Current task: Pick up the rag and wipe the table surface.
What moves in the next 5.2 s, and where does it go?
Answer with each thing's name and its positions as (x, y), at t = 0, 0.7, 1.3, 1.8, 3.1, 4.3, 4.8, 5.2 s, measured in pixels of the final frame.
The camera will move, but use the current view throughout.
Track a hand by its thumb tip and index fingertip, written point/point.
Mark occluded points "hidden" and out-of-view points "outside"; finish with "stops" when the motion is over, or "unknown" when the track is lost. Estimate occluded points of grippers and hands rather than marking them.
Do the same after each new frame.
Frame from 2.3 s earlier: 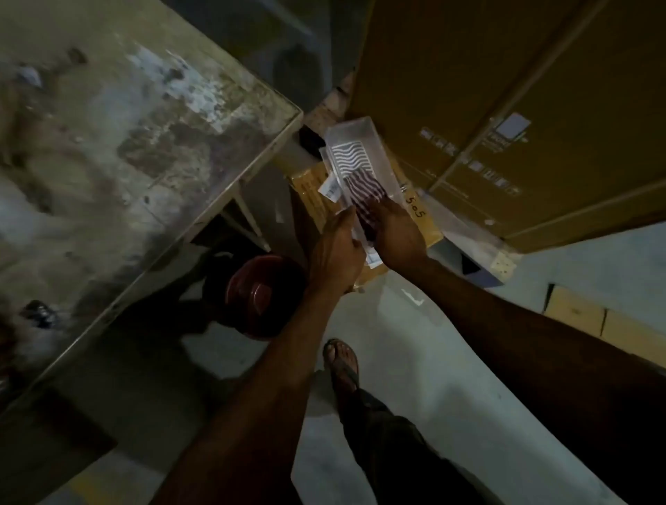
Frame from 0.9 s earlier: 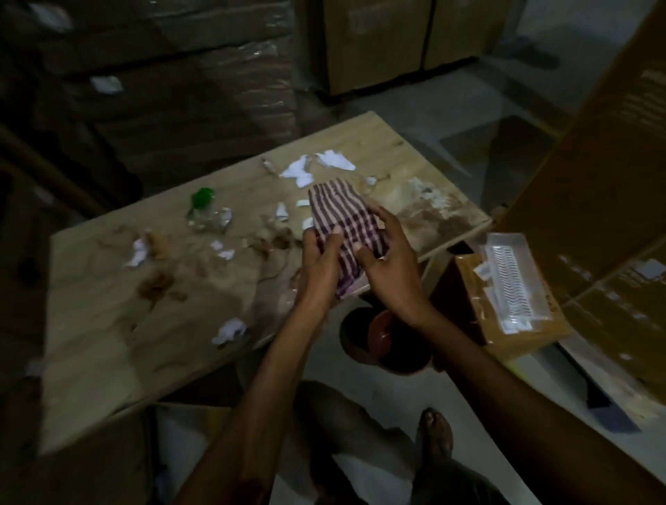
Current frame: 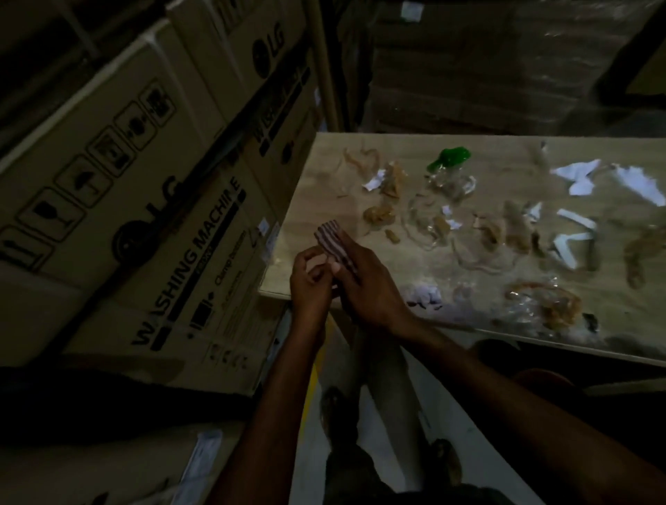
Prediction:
striped checkered rag: (333, 242) (334, 228) (338, 206) (340, 191) (363, 170) (378, 198) (400, 193) (410, 283)
left hand: (327, 264)/(323, 256) (289, 249)/(289, 234) (298, 242)/(288, 228) (297, 215)/(293, 204) (329, 183)/(333, 172) (347, 220)/(353, 212) (347, 250)/(355, 234) (377, 265)/(383, 250)
right hand: (329, 260)/(332, 232) (336, 246)/(338, 231) (344, 231)/(346, 206) (339, 214)/(343, 195) (358, 185)/(368, 170) (383, 216)/(386, 194) (403, 205)/(407, 190) (416, 304)/(415, 279)

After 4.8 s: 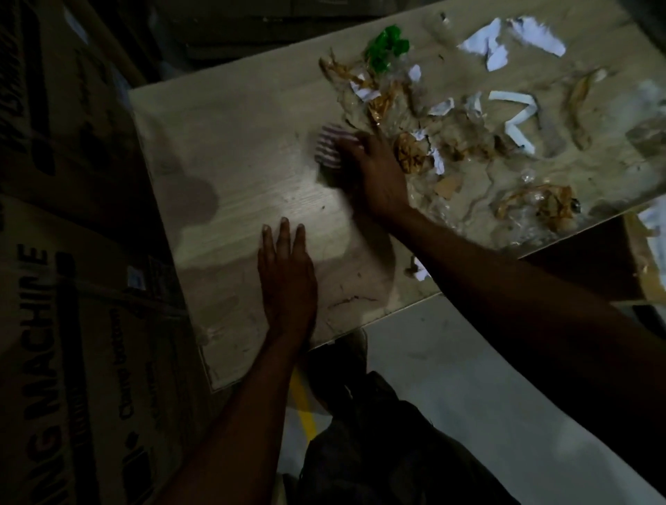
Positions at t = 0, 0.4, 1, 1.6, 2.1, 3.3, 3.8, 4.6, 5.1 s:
striped checkered rag: (336, 147) (402, 258) (374, 176) (384, 140) (565, 186) outside (636, 132) (595, 90) (583, 52)
crumpled white paper ball: (420, 269) (420, 269) (460, 179) (450, 172) stops
tangled brown and clear tape: (537, 208) (537, 208) (537, 208) (537, 208) (514, 214) (538, 171) stops
left hand: (301, 258)/(297, 230) (351, 257)/(346, 233) (311, 247)/(313, 234) (292, 258)/(293, 244) (464, 258)/(472, 245) (611, 227)/(611, 210) (620, 200)/(617, 172) (606, 149)/(605, 136) (583, 94)/(583, 92)
right hand: (350, 164)/(342, 138) (422, 279)/(408, 251) (372, 202)/(371, 176) (405, 159)/(403, 129) (554, 204)/(562, 187) outside (642, 153)/(655, 126) (605, 112)/(595, 91) (598, 71)/(583, 50)

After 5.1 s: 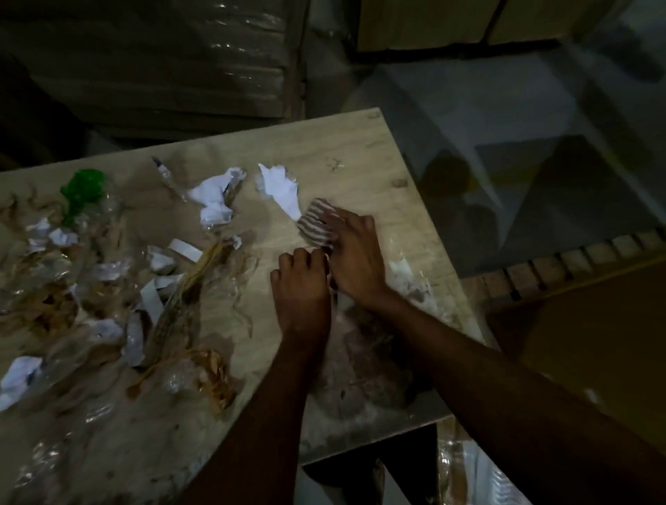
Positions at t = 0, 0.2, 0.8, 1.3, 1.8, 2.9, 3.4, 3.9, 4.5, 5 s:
striped checkered rag: (319, 222) (378, 164) (275, 166) (284, 228) (231, 362) outside outside outside (29, 240) outside
tangled brown and clear tape: (187, 379) (187, 379) (187, 379) (187, 379) (196, 404) hidden (145, 387) stops
left hand: (316, 272)/(315, 271) (311, 269)/(311, 262) (309, 328)/(314, 312) (271, 386)/(276, 366) (115, 479)/(120, 455) outside outside outside outside outside
right hand: (335, 246)/(327, 217) (376, 189)/(387, 164) (281, 183)/(274, 170) (284, 246)/(271, 238) (226, 407)/(243, 348) outside outside outside (9, 263)/(46, 235) outside/(29, 233)

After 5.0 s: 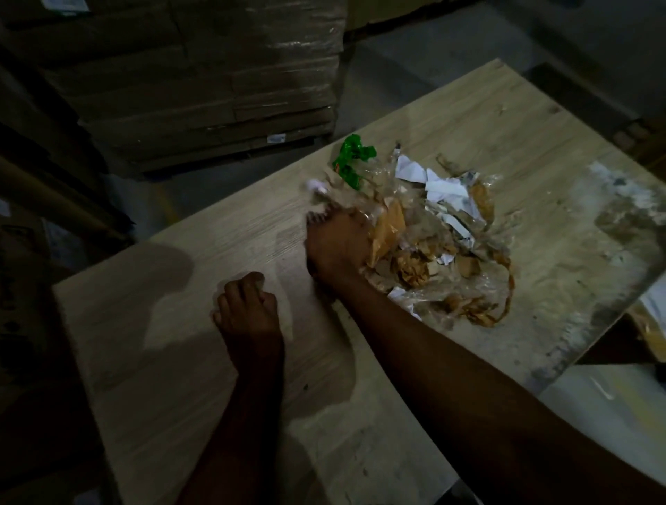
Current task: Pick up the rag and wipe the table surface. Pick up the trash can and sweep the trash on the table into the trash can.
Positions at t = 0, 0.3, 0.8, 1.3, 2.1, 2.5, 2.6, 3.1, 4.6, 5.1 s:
striped checkered rag: (323, 221) (365, 221) (360, 135) (399, 153) (533, 178) outside outside outside (603, 356) (597, 368)
red plastic trash can: (515, 352) (515, 352) (515, 352) (515, 352) (515, 352) (515, 352) (515, 352) (515, 352) (515, 352) (519, 372)
crumpled green wrapper: (353, 158) (353, 158) (354, 166) (356, 187) stops
left hand: (258, 297)/(255, 282) (267, 294)/(264, 280) (323, 258)/(328, 228) (329, 271)/(337, 244) (414, 332)/(399, 304) (537, 309)/(536, 298) (573, 316)/(566, 306) (659, 300)/(613, 283) (548, 373)/(528, 364) unknown
right hand: (320, 210)/(328, 224) (385, 211)/(372, 218) (364, 135)/(362, 126) (422, 146)/(405, 129) (551, 184)/(530, 156) (658, 235)/outside outside (648, 267)/(661, 296) (604, 357)/(602, 346) unknown

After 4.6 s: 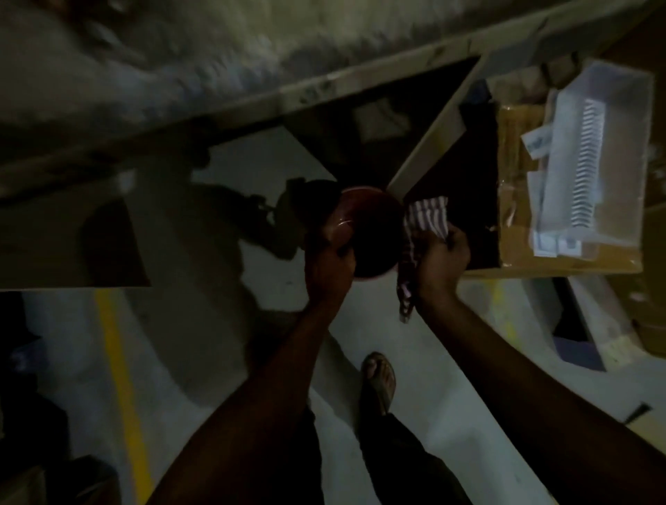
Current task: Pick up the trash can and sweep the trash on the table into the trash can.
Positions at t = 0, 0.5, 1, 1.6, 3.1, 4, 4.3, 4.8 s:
striped checkered rag: (424, 234) (384, 233) (328, 232) outside (44, 301) outside (85, 50) outside
red plastic trash can: (362, 232) (333, 244) (288, 261) (197, 224) (145, 239) (136, 244) (181, 227) (256, 190)

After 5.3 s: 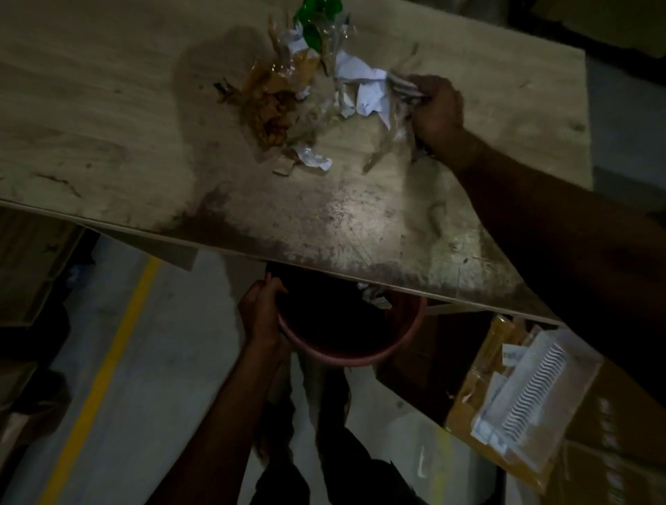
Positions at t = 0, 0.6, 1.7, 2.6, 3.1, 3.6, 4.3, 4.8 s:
striped checkered rag: (408, 94) (345, 189) (281, 210) (219, 234) (158, 230) (139, 260) (266, 9) (201, 97)
red plastic trash can: (349, 307) (318, 308) (272, 317) (203, 312) (185, 321) (204, 308) (250, 286) (225, 285)
crumpled green wrapper: (316, 17) (316, 17) (316, 17) (316, 17) (316, 17) (316, 17) outside (248, 68)
crumpled brown tape ball: (271, 118) (271, 118) (271, 118) (271, 118) (271, 118) (271, 118) (264, 134) (245, 212)
folded white paper scrap: (356, 68) (356, 68) (356, 68) (356, 68) (356, 68) (356, 68) (339, 99) (327, 122)
torn white paper scrap: (374, 100) (319, 171) (312, 175) hidden hidden hidden hidden hidden
left hand: (285, 290)/(282, 288) (256, 302)/(248, 308) (210, 327)/(196, 336) (136, 335)/(113, 351) (119, 341)/(98, 358) (145, 317)/(129, 332) (186, 286)/(177, 291) (161, 300)/(152, 305)
right hand: (414, 106)/(409, 97) (350, 215)/(345, 189) (301, 235)/(291, 201) (220, 270)/(201, 250) (179, 245)/(173, 210) (182, 269)/(160, 231) (268, 35)/(281, 12) (222, 121)/(216, 100)

